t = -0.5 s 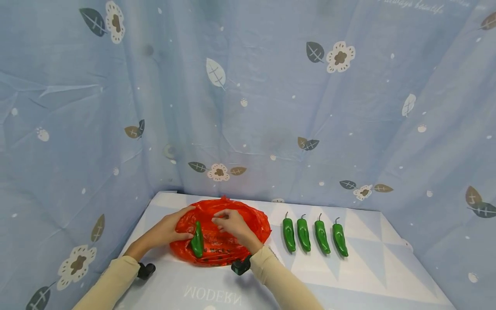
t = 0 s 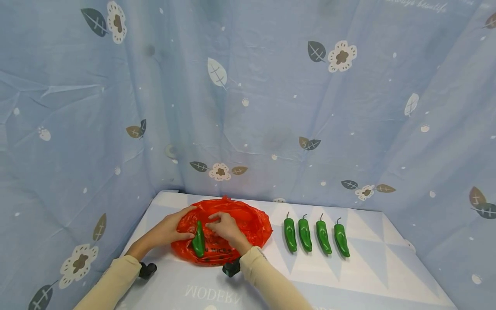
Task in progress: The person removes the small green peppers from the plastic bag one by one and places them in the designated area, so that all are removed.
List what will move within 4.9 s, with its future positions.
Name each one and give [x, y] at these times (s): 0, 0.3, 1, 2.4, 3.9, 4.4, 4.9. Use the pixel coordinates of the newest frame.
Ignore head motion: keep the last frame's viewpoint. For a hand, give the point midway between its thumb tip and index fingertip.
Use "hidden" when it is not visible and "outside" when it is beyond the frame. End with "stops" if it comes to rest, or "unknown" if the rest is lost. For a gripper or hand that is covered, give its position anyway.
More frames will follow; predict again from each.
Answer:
small green pepper: [199, 240] [199, 240] [199, 243] [209, 243] [219, 243] [231, 236] [245, 231]
right hand: [205, 223] [202, 223] [196, 224] [196, 234] [209, 226] [222, 217] [236, 211]

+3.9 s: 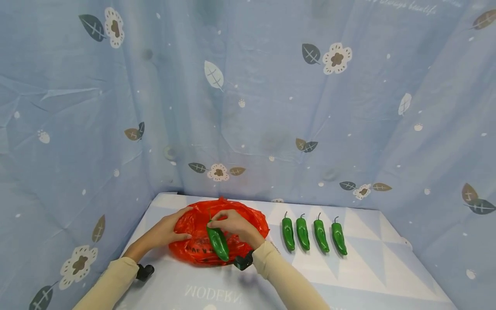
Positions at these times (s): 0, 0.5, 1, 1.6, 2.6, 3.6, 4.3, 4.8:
small green pepper: [218, 243] [230, 235] [243, 230] [260, 225] [289, 228] [326, 232] [341, 237] [343, 237]
right hand: [207, 226] [220, 217] [234, 211] [252, 207] [282, 209] [322, 212] [338, 217] [339, 219]

